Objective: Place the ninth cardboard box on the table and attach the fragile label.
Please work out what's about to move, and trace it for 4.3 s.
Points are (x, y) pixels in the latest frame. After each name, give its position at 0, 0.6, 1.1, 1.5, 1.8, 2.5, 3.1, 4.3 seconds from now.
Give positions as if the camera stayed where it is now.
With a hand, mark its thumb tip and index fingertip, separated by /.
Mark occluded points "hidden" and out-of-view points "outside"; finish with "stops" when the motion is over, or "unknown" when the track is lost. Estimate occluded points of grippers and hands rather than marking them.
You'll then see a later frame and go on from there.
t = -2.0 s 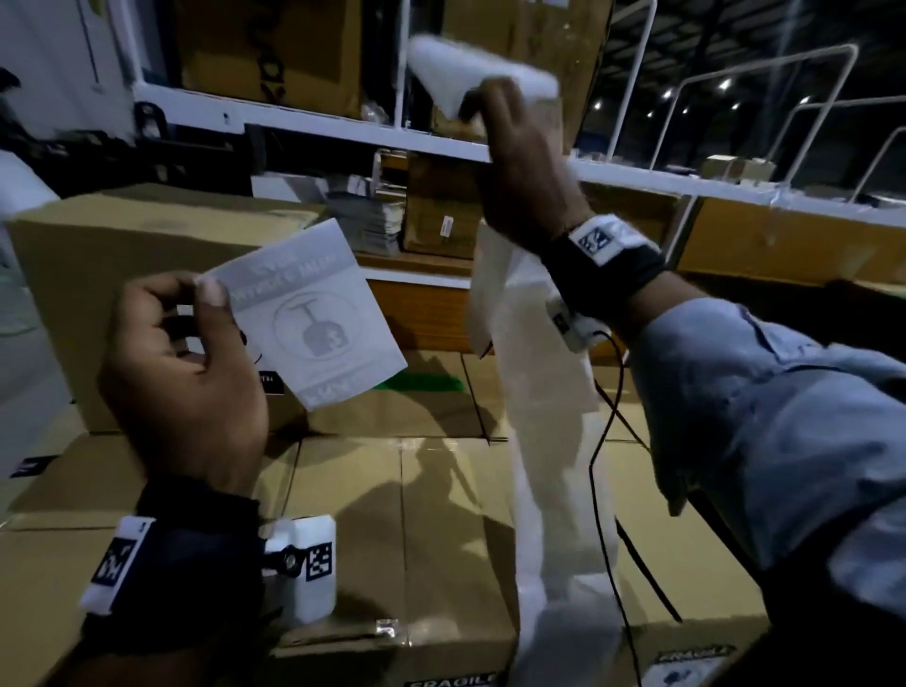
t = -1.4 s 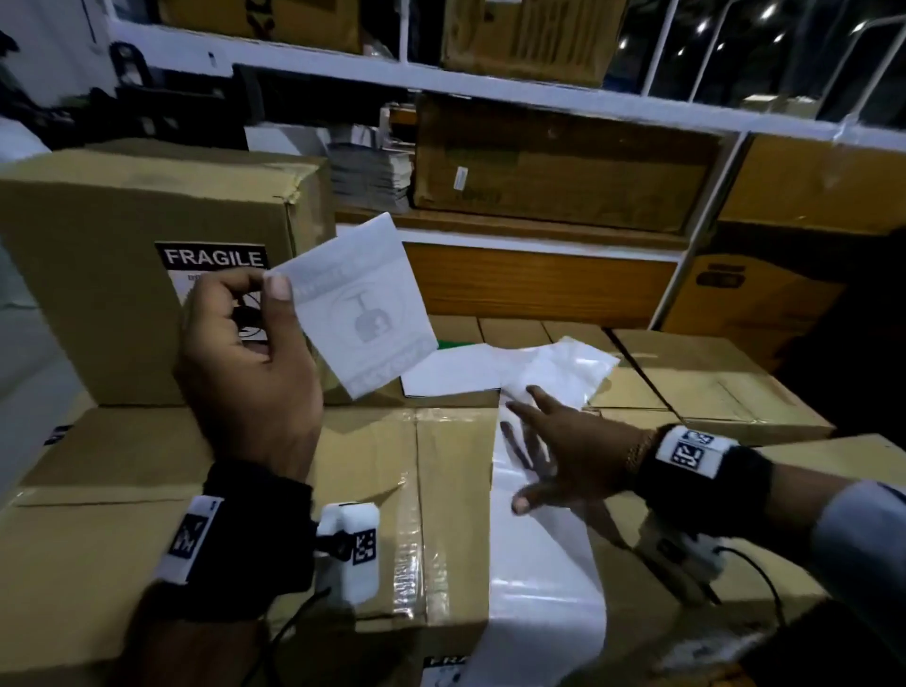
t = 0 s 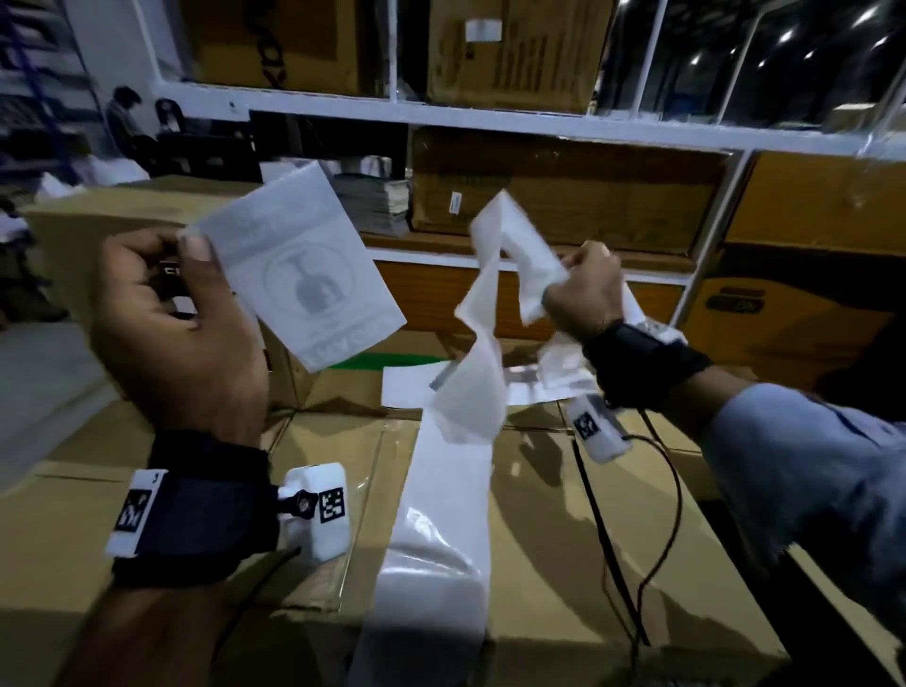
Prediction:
fragile label sticker: (302, 269) (331, 291) (453, 341) (658, 488) (844, 560) outside outside outside
long white backing paper strip: (460, 411) (468, 367) stops
left hand: (179, 228)/(183, 245) (232, 254)/(231, 265) (399, 309)/(395, 316) (648, 496)/(640, 473) outside/(904, 594) outside (895, 516)/(865, 479) (896, 515)/(889, 517)
right hand: (560, 285)/(567, 266) (482, 448)/(483, 431) (565, 336)/(516, 416) (731, 442)/(665, 482) outside outside outside outside

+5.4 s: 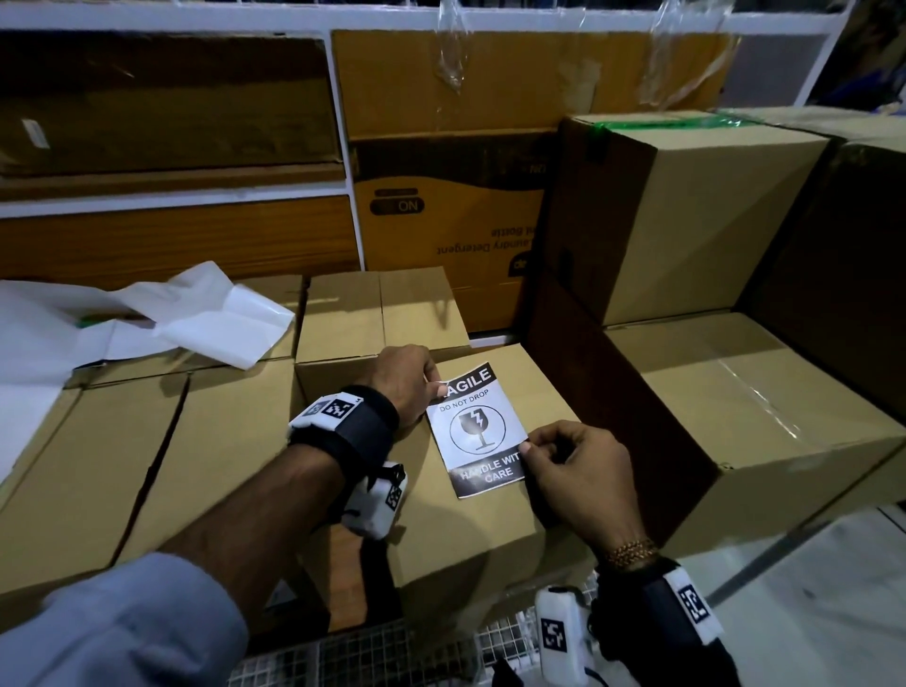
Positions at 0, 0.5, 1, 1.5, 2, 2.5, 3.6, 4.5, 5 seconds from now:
fragile label sticker: (476, 431) (476, 432) (476, 432) (501, 420) (509, 418) stops
left hand: (445, 384)/(436, 382) (445, 387)/(436, 387) (443, 387)/(438, 388) (470, 381)/(459, 376) (478, 377)/(467, 371) (478, 377)/(468, 375) (471, 376)/(468, 371) (476, 380)/(446, 357) (517, 453)/(490, 392)
right hand: (529, 441)/(531, 450) (528, 443)/(531, 450) (527, 446)/(531, 454) (557, 432)/(558, 443) (559, 432)/(561, 439) (561, 431)/(564, 437) (564, 426)/(568, 425) (552, 429)/(572, 425) (553, 435)/(581, 429)

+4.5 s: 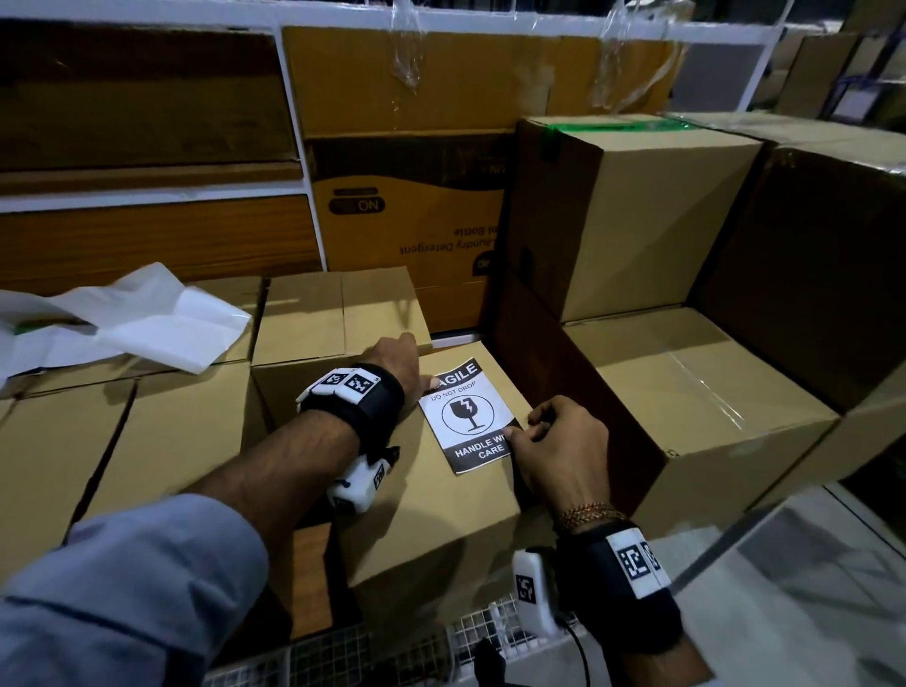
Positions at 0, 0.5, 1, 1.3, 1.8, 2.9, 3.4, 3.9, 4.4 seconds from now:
left hand: (436, 378)/(407, 357) (475, 449)/(450, 390) (475, 468)/(439, 370) (472, 465)/(436, 368) (469, 467)/(424, 365) (466, 465)/(417, 366) (468, 467)/(420, 365) (467, 468)/(419, 365) (475, 450)/(442, 369)
right hand: (509, 424)/(528, 420) (510, 430)/(536, 423) (505, 456)/(498, 398) (497, 463)/(487, 394) (476, 417)/(469, 383) (494, 431)/(480, 381) (491, 430)/(470, 377) (492, 426)/(476, 366) (493, 431)/(468, 364)

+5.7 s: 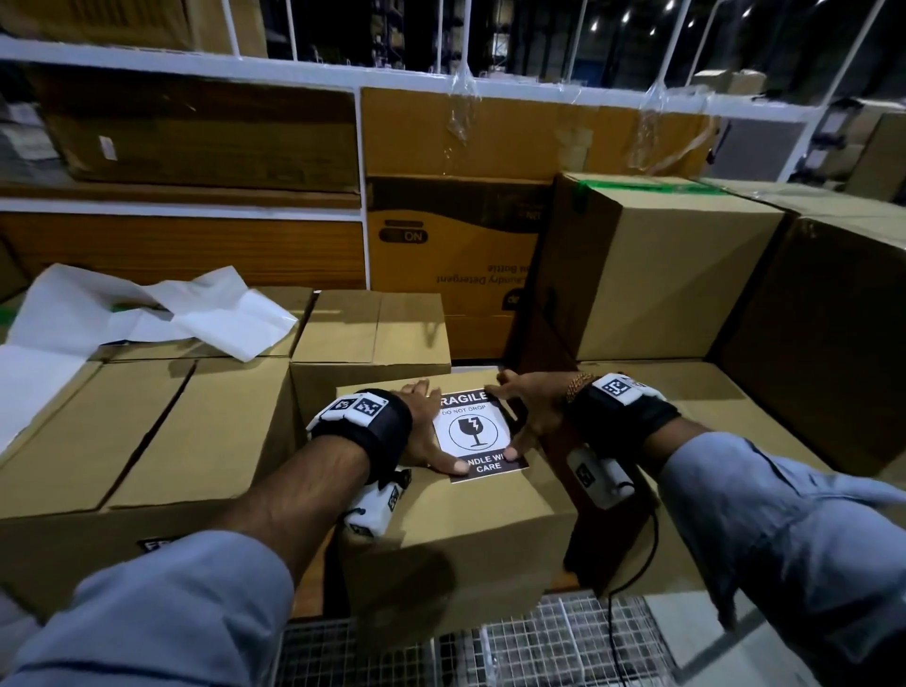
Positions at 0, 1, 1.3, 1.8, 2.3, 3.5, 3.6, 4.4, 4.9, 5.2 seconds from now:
fragile label sticker: (473, 432) (473, 433) (471, 434) (469, 434) (471, 435) (466, 433) (466, 436) (473, 435) (469, 430) (460, 411)
left hand: (467, 467)/(438, 383) (467, 452)/(442, 388) (444, 429)/(433, 385) (432, 417)/(429, 390) (443, 422)/(427, 380) (464, 478)/(433, 381) (464, 479)/(432, 382) (454, 435)/(433, 384) (416, 410)/(430, 386) (393, 412)/(430, 384)
right hand: (510, 457)/(491, 383) (511, 457)/(491, 387) (479, 437)/(480, 397) (503, 471)/(491, 431) (526, 514)/(524, 482) (485, 431)/(484, 392) (484, 434)/(481, 392) (508, 521)/(511, 502) (457, 506)/(460, 490) (442, 468)/(453, 455)

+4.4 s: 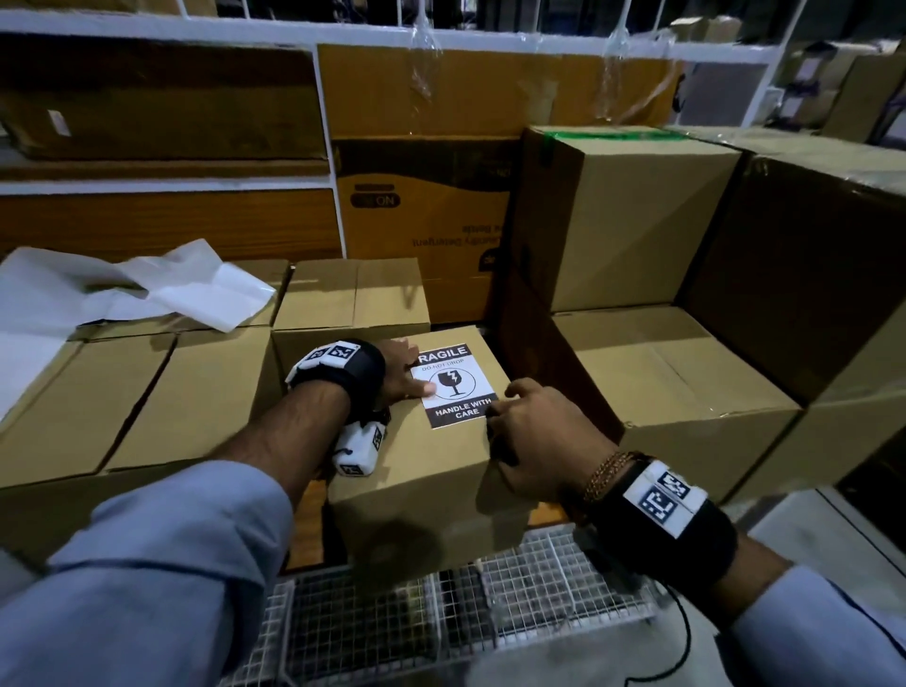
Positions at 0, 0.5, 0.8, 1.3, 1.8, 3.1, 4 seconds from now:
fragile label sticker: (453, 384) (448, 379) (438, 363) (454, 412) (435, 358) (445, 384) (448, 379)
left hand: (436, 386)/(413, 341) (397, 366)/(410, 344) (375, 369)/(410, 342) (385, 371)/(380, 306) (387, 367)/(379, 294) (423, 394)/(390, 302) (424, 380)/(419, 338)
right hand: (487, 455)/(490, 440) (439, 444)/(443, 434) (425, 414)/(435, 404) (413, 389)/(423, 370) (438, 423)/(437, 400) (460, 380)/(453, 364) (475, 398)/(469, 370)

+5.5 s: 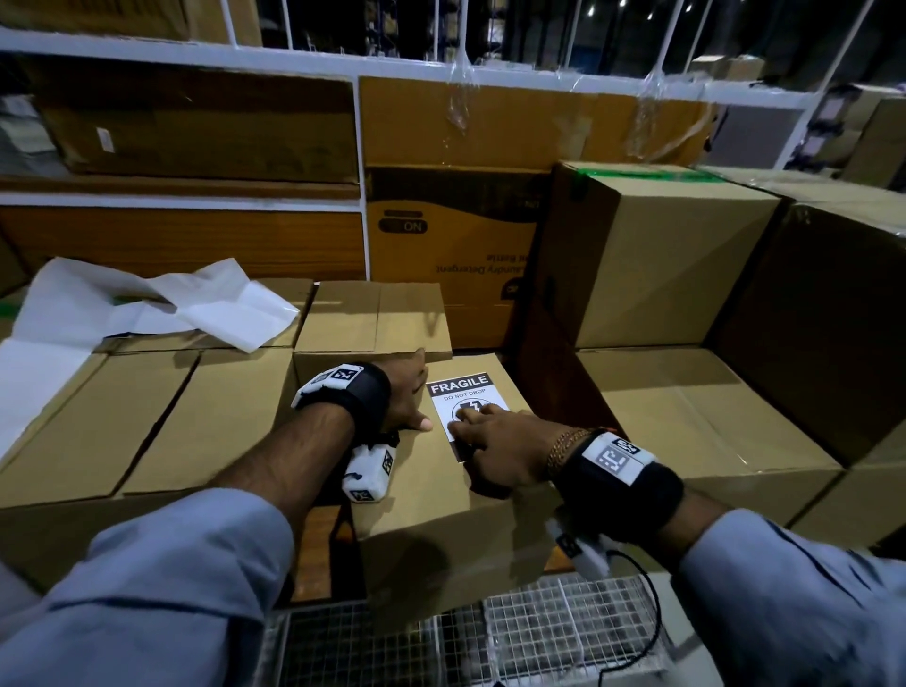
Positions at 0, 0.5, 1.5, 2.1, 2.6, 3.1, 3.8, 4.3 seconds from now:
fragile label sticker: (469, 405) (467, 409) (467, 414) (467, 414) (467, 414) (467, 414) (467, 414) (465, 446)
small cardboard box: (446, 493) (446, 493) (446, 493) (446, 493) (446, 493) (446, 493) (442, 486) (430, 505)
left hand: (433, 422)/(415, 344) (430, 424)/(410, 341) (432, 416)/(439, 369) (432, 419)/(436, 366) (432, 420)/(419, 372) (432, 415)/(419, 368) (431, 417)/(419, 363) (403, 427)/(376, 375)
right hand: (470, 453)/(453, 423) (455, 434)/(442, 396) (523, 450)/(505, 409) (471, 486)/(473, 453) (479, 471)/(458, 423) (458, 413)/(447, 396) (511, 445)/(506, 418) (502, 454)/(523, 423)

